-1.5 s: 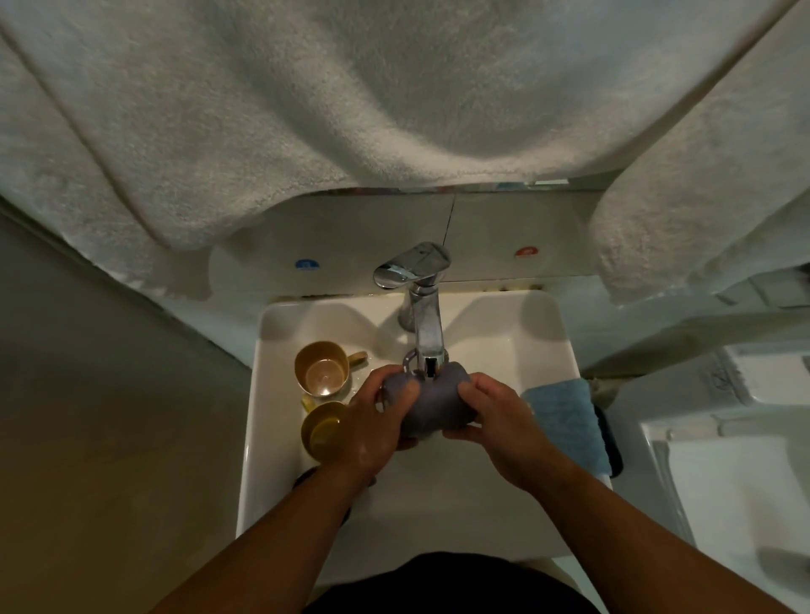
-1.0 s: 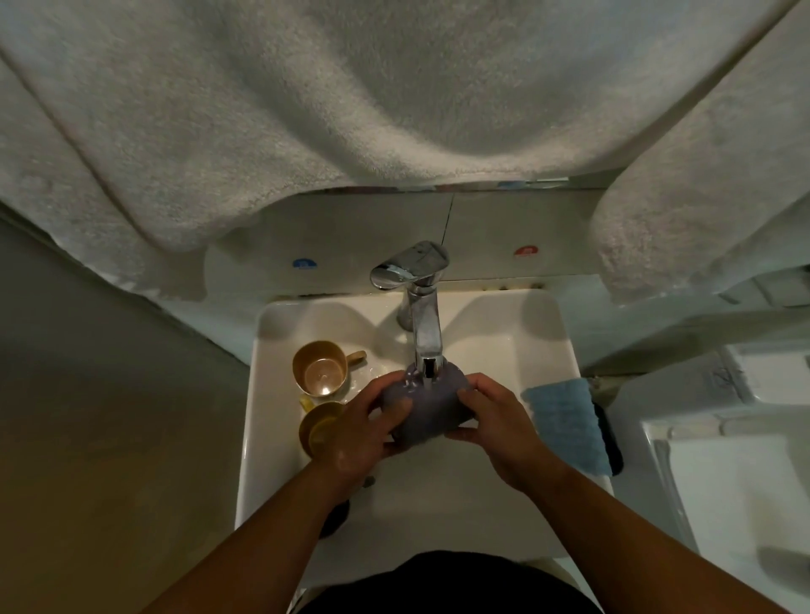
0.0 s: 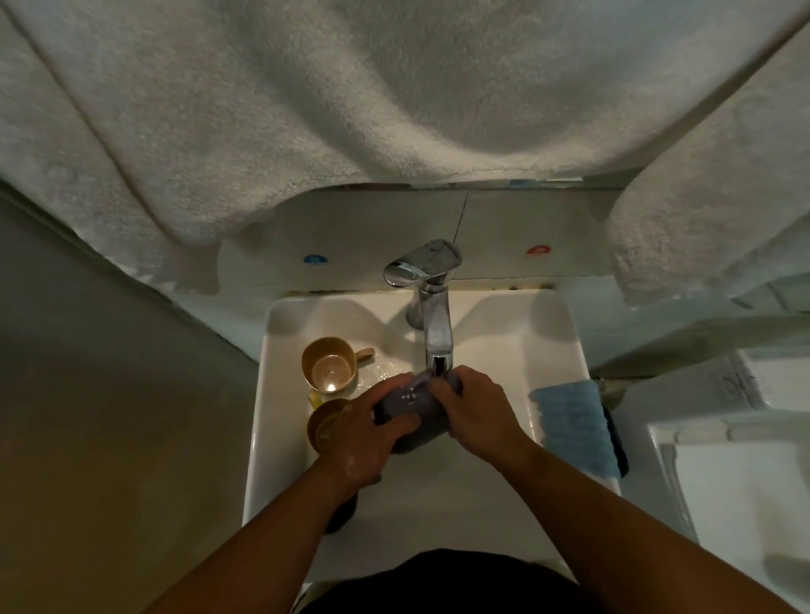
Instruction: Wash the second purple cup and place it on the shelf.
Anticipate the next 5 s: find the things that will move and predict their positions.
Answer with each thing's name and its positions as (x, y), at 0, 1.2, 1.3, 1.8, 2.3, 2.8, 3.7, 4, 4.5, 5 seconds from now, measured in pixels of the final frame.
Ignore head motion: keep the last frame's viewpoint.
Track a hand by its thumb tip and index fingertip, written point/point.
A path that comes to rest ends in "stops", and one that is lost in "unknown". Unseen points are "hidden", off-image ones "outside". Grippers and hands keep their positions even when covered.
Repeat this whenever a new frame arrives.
purple cup: (418, 409) (419, 405) (422, 405) (416, 395) (427, 400) (447, 406) (438, 411) (437, 424) (433, 429) (430, 431)
left hand: (414, 410)/(411, 374) (421, 415)/(401, 369) (428, 411)/(399, 369) (437, 425)/(405, 368) (433, 381)/(417, 360) (451, 396)/(431, 375) (422, 373)/(418, 369) (422, 387)/(421, 395) (429, 390)/(422, 395) (405, 394)/(410, 394)
right hand: (432, 374)/(437, 389) (456, 378)/(441, 368) (435, 384)/(434, 375) (426, 380)/(433, 380) (452, 377)/(451, 383) (474, 374)/(472, 389) (465, 383)/(463, 398) (457, 377)/(447, 380) (439, 368)/(438, 385) (438, 375)/(434, 394)

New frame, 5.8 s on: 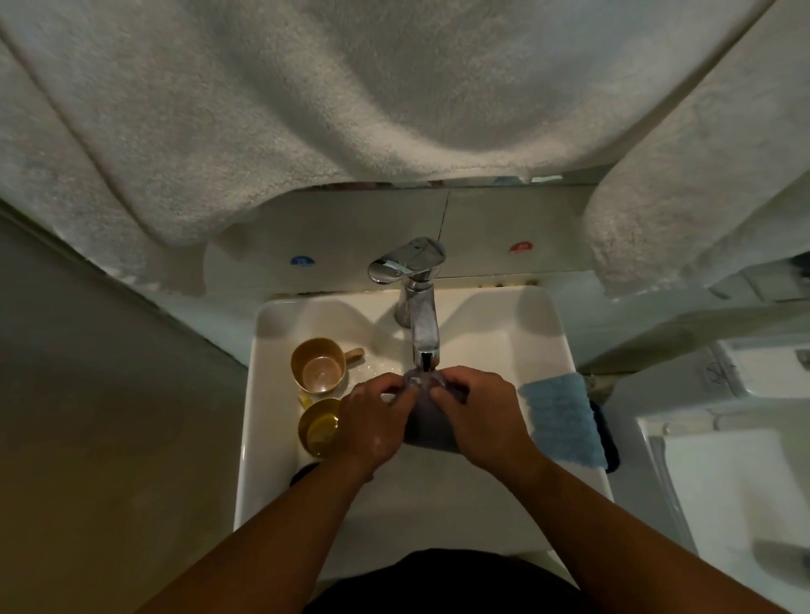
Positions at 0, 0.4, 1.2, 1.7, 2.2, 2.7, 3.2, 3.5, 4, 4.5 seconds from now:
purple cup: (429, 418) (440, 412) (436, 426) (417, 436) (416, 435) (429, 413) (403, 382) (404, 375) (404, 375) (427, 377)
left hand: (412, 381)/(411, 377) (431, 380)/(433, 380) (415, 383)/(418, 388) (398, 375)/(406, 378) (393, 373)/(402, 364) (425, 401)/(415, 389) (422, 409)/(385, 353) (424, 400)/(384, 355) (404, 374)/(384, 365) (435, 379)/(423, 358)
right hand: (435, 378)/(432, 374) (446, 382)/(445, 371) (441, 379)/(431, 367) (422, 379)/(416, 397) (408, 375)/(409, 382) (444, 386)/(437, 379) (455, 380)/(440, 359) (438, 379)/(424, 355) (423, 380)/(419, 360) (453, 378)/(440, 359)

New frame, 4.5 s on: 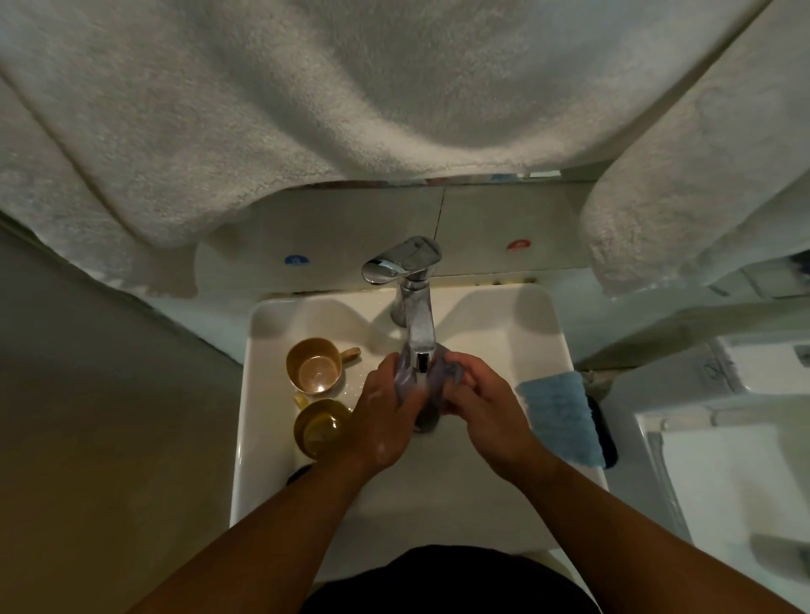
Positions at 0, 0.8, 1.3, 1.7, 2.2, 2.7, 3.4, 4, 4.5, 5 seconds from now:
purple cup: (423, 377) (405, 386) (405, 394) (420, 398) (417, 395) (405, 404) (413, 388) (400, 381) (397, 386) (395, 385)
left hand: (431, 380)/(419, 358) (432, 433)/(399, 367) (429, 439)/(395, 371) (435, 425)/(407, 365) (429, 413)/(402, 365) (412, 417)/(394, 375) (397, 385)/(392, 358) (406, 404)/(385, 368) (416, 413)/(379, 368) (409, 406)/(379, 371)
right hand: (450, 378)/(436, 359) (436, 366)/(427, 355) (430, 371)/(432, 385) (443, 367)/(428, 386) (443, 367)/(431, 377) (424, 373)/(420, 383) (415, 380)/(420, 348) (416, 392)/(425, 340) (428, 385)/(424, 344) (421, 383)/(422, 345)

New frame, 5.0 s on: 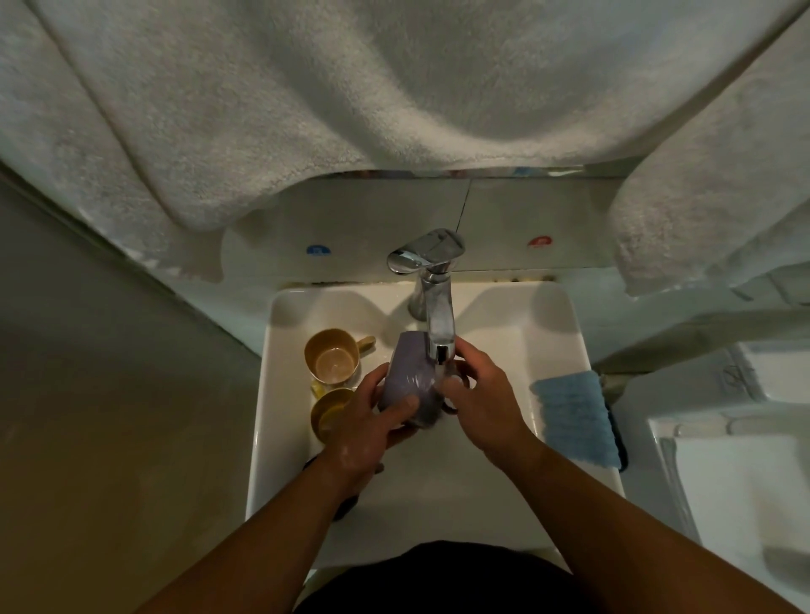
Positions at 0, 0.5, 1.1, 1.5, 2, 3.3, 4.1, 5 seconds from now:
purple cup: (413, 377) (416, 377) (425, 376) (428, 382) (425, 392) (413, 386) (417, 383) (422, 376)
left hand: (427, 397)/(396, 363) (428, 405)/(396, 360) (431, 380)/(406, 344) (429, 382)/(408, 345) (426, 385)/(404, 355) (411, 386)/(393, 359) (403, 373)/(396, 357) (427, 393)/(403, 346)
right hand: (438, 376)/(440, 338) (447, 377)/(446, 339) (436, 374)/(456, 343) (435, 369)/(451, 349) (457, 361)/(441, 369) (441, 372)/(437, 352) (430, 374)/(439, 343) (432, 387)/(447, 351)

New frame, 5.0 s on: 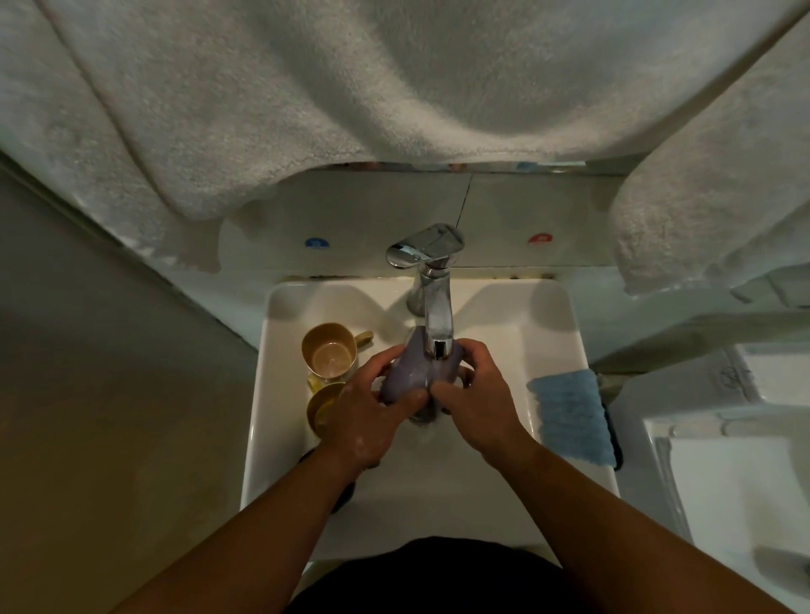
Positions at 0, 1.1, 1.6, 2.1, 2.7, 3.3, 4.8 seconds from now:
left hand: (424, 388)/(400, 341) (428, 409)/(396, 343) (425, 409)/(396, 343) (425, 410)/(402, 344) (434, 416)/(410, 350) (399, 373)/(382, 346) (437, 409)/(395, 344)
right hand: (429, 382)/(445, 346) (423, 387)/(437, 345) (422, 383)/(441, 344) (424, 386)/(443, 349) (455, 355)/(451, 358) (455, 348)/(449, 378) (433, 383)/(443, 343)

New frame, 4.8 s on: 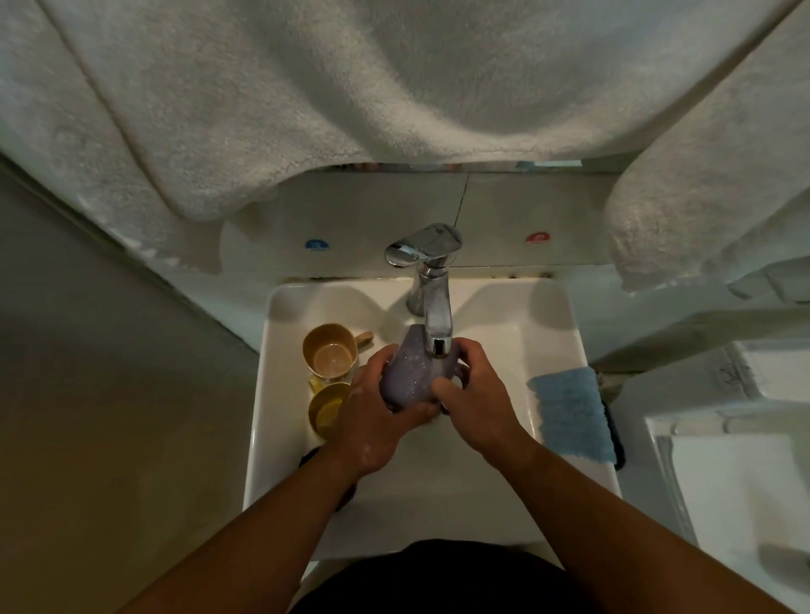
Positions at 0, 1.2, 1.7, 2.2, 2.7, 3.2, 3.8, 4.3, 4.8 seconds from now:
purple cup: (416, 371) (427, 378) (409, 387) (424, 387) stops
left hand: (437, 407)/(395, 344) (438, 377)/(404, 349) (427, 432)/(398, 363) (441, 432)/(418, 355) (413, 427)/(413, 351) (426, 416)/(426, 349) (437, 420)/(423, 356) (438, 427)/(420, 351) (451, 430)/(414, 346)
right hand: (433, 382)/(443, 342) (441, 363)/(446, 375) (430, 373)/(432, 394) (440, 366)/(438, 378) (430, 386)/(430, 382) (443, 369)/(443, 385) (428, 389)/(428, 396) (439, 380)/(440, 386) (443, 376)/(443, 401)

